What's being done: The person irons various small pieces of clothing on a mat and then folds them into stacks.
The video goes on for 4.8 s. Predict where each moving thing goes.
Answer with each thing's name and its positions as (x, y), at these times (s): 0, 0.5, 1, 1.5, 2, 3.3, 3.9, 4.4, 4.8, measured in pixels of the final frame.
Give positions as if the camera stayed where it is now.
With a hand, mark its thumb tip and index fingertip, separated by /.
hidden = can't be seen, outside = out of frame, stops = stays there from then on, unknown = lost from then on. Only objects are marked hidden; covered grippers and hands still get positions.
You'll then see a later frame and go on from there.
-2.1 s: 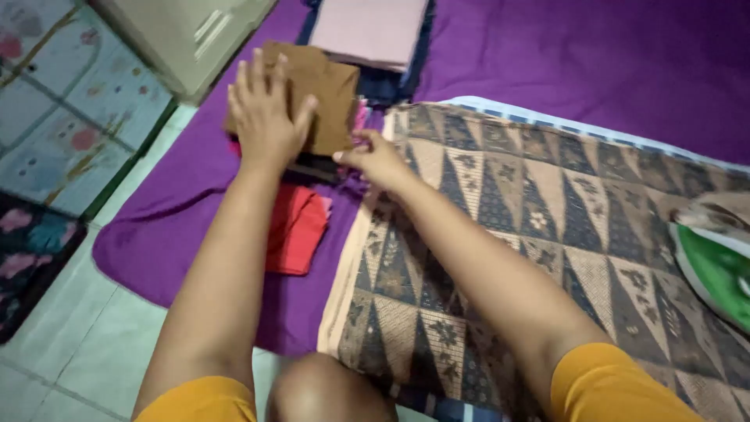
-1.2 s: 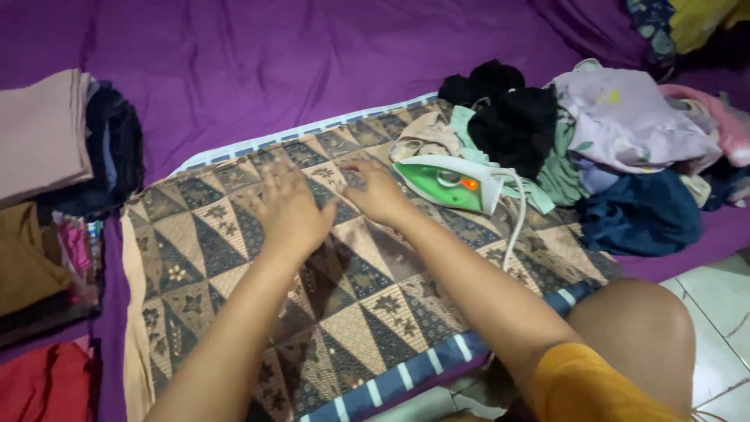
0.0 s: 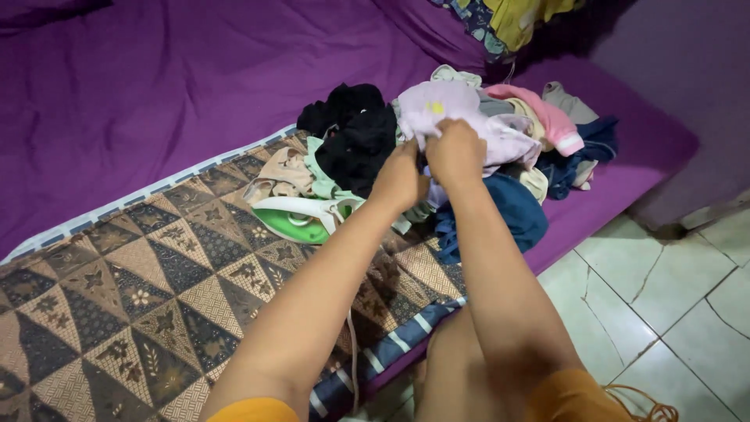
lilac cherry-print shirt: (459, 127) (291, 159) (142, 316) (194, 322) (202, 290) (190, 308) (164, 305) (147, 310) (182, 332)
left hand: (427, 178)/(417, 140) (170, 138)/(283, 83) outside (234, 318)/(217, 286) (135, 300)/(82, 282) (168, 348)/(155, 306) (71, 388)/(79, 396) outside (44, 396)/(55, 394)
right hand: (437, 138)/(439, 130) (382, 202)/(375, 192) (290, 217)/(272, 203) (222, 248)/(202, 248) (248, 317)/(243, 302) (270, 332)/(263, 310) (263, 309)/(275, 297) (262, 257)/(262, 260) (261, 270)/(262, 259)

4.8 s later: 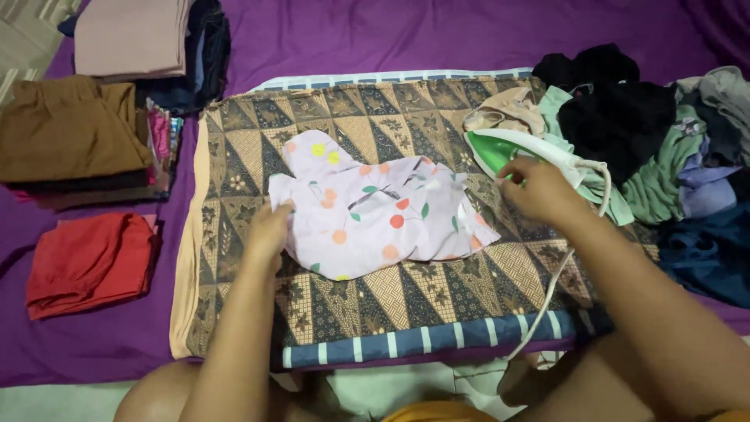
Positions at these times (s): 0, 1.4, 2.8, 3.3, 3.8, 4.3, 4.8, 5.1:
lilac cherry-print shirt: (375, 211) (381, 1) (386, 176) (385, 171) (368, 162) (355, 171) (359, 173) (347, 166)
green and white iron: (521, 158) (521, 158) (521, 158) (515, 167) (378, 212) (338, 253) (253, 268) (349, 234)
left hand: (295, 206)/(289, 210) (173, 28)/(176, 12) (327, 204)/(321, 202) (309, 150)/(286, 155) (281, 267)/(275, 274) (269, 292)/(270, 300) (195, 216)/(194, 222) (253, 234)/(253, 236)
right hand: (499, 191)/(495, 181) outside (458, 179)/(459, 169) (496, 149)/(539, 163) (352, 207)/(398, 187) (313, 247)/(358, 230) (230, 270)/(273, 245) (328, 239)/(373, 215)

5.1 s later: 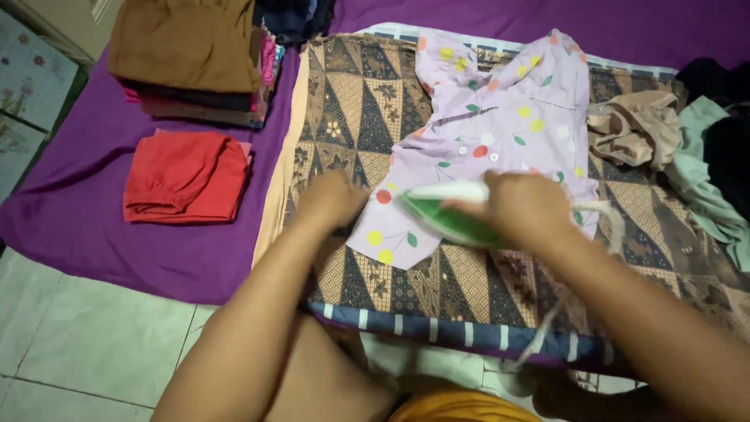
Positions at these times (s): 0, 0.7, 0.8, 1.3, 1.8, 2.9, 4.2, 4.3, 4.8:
lilac cherry-print shirt: (486, 141) (505, 132) (498, 145) (499, 151) (505, 127) (496, 143) (487, 150) stops
green and white iron: (466, 213) (444, 196) (497, 219) (568, 238) (465, 160) (465, 203) (587, 226) (634, 212) (719, 219)
left hand: (356, 189)/(349, 189) (366, 227)/(362, 219) (374, 219)/(370, 197) (392, 151)/(389, 163) (383, 150)/(375, 160) (372, 144)/(362, 151) (365, 144)/(353, 151) (363, 142)/(350, 147) (386, 156)/(378, 139)
right hand: (443, 213)/(489, 198) (419, 179)/(461, 177) (472, 207)/(517, 205) (570, 244)/(602, 227) (444, 155)/(485, 156) (446, 201)/(483, 190) (572, 220)/(603, 212) (614, 203)/(655, 194) (543, 255)/(535, 237)

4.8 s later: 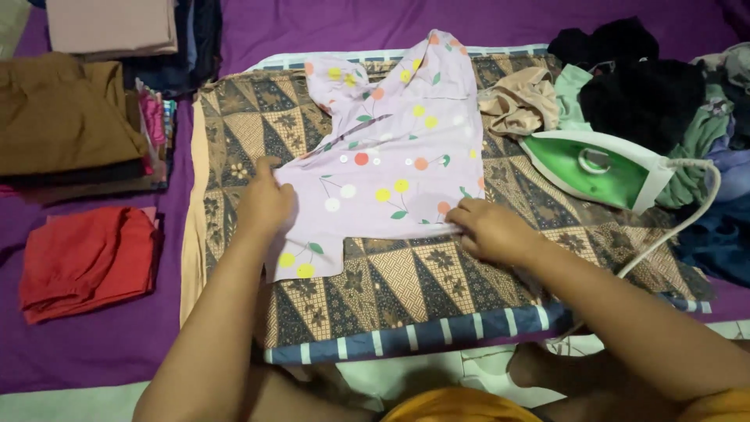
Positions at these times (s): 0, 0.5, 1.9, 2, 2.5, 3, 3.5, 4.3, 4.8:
lilac cherry-print shirt: (381, 158) (423, 237) (433, 256) (428, 256) (427, 245) (418, 242) (415, 243) (409, 241) (421, 239)
left hand: (288, 189)/(280, 173) (334, 253)/(319, 255) (356, 215)/(336, 200) (360, 191)/(335, 193) (334, 143)/(330, 149) (328, 189)/(316, 163) (340, 196)/(331, 172) (322, 205)/(320, 193) (346, 215)/(344, 183)
right hand: (464, 242)/(454, 227) (494, 269)/(502, 270) (535, 221)/(539, 212) (518, 198)/(522, 193) (517, 153)/(523, 158) (483, 169)/(487, 155) (436, 231)/(445, 179) (417, 241)/(424, 190) (386, 249)/(377, 239)

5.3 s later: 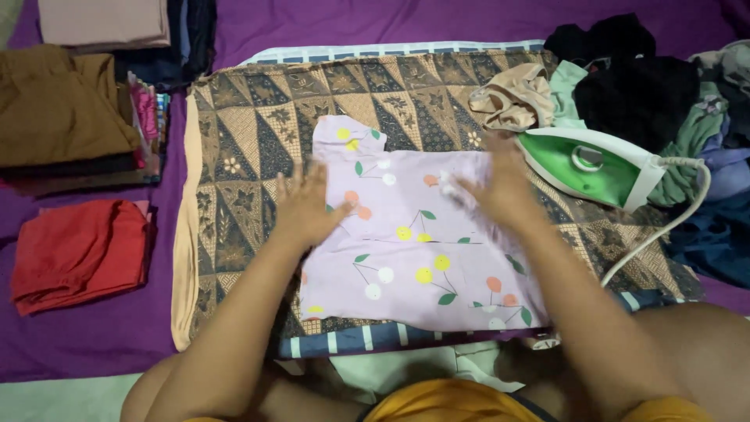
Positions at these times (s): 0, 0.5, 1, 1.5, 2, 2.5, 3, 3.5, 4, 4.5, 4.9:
lilac cherry-print shirt: (416, 240) (411, 240) (387, 244) (388, 246) (388, 246) (402, 257) (411, 241) (411, 241) (412, 242) (409, 247) (405, 256)
green and white iron: (588, 168) (551, 169) (321, 170) (305, 219) (351, 205) (384, 228) (521, 242) (465, 193) (423, 182) (463, 164) (328, 215)
left hand: (356, 201)/(327, 166) (311, 193)/(301, 208) (298, 205)/(295, 211) (224, 173)/(215, 179) (224, 171)/(211, 177) (307, 194)/(302, 191) (390, 216)/(372, 177) (363, 200)/(338, 163) (325, 175)/(304, 165) (313, 224)/(310, 215) (400, 301)/(349, 246)
right hand: (456, 180)/(487, 139) (525, 136)/(575, 157) (296, 158)/(334, 152) (277, 211)/(313, 195) (326, 199)/(368, 180) (366, 229)/(395, 204) (511, 244)/(537, 223) (438, 186)/(478, 178) (403, 170)/(441, 166) (430, 138)/(482, 142) (305, 214)/(349, 193)

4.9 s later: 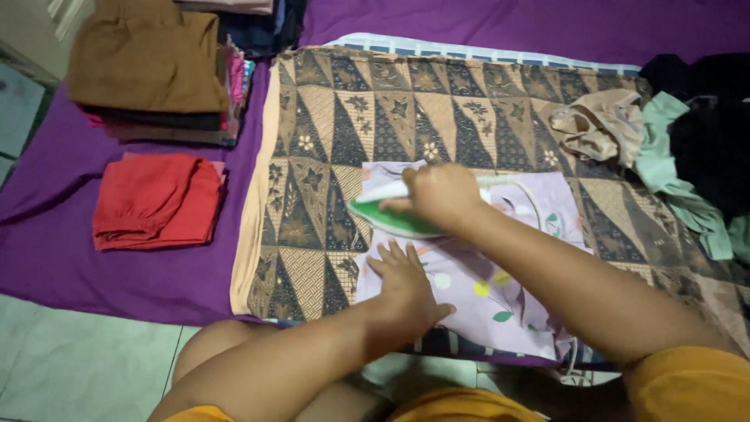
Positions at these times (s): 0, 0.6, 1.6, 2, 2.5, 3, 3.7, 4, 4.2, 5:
lilac cherry-print shirt: (469, 264) (469, 264) (473, 269) (466, 257) (468, 262) (479, 264) (485, 256) (488, 258) (483, 258) (476, 253)
green and white iron: (404, 210) (370, 186) (486, 237) (445, 196) (389, 192) (547, 217) (575, 212) (494, 188) (543, 190) (682, 210)
left hand: (456, 310)/(409, 245) (455, 333)/(420, 282) (428, 156)/(418, 156) (368, 186)/(349, 168) (322, 144)/(309, 131) (387, 203)/(360, 208) (392, 159)/(367, 170) (379, 152)/(361, 154) (376, 154)/(359, 158) (371, 165)/(357, 135)
right hand: (382, 205)/(427, 192) (339, 180)/(383, 175) (466, 235)/(506, 221) (423, 178)/(460, 181) (368, 177)/(405, 173) (520, 203)/(557, 203) (550, 203)/(582, 193) (474, 187)/(506, 173) (517, 186)/(546, 174) (542, 183)/(545, 169)

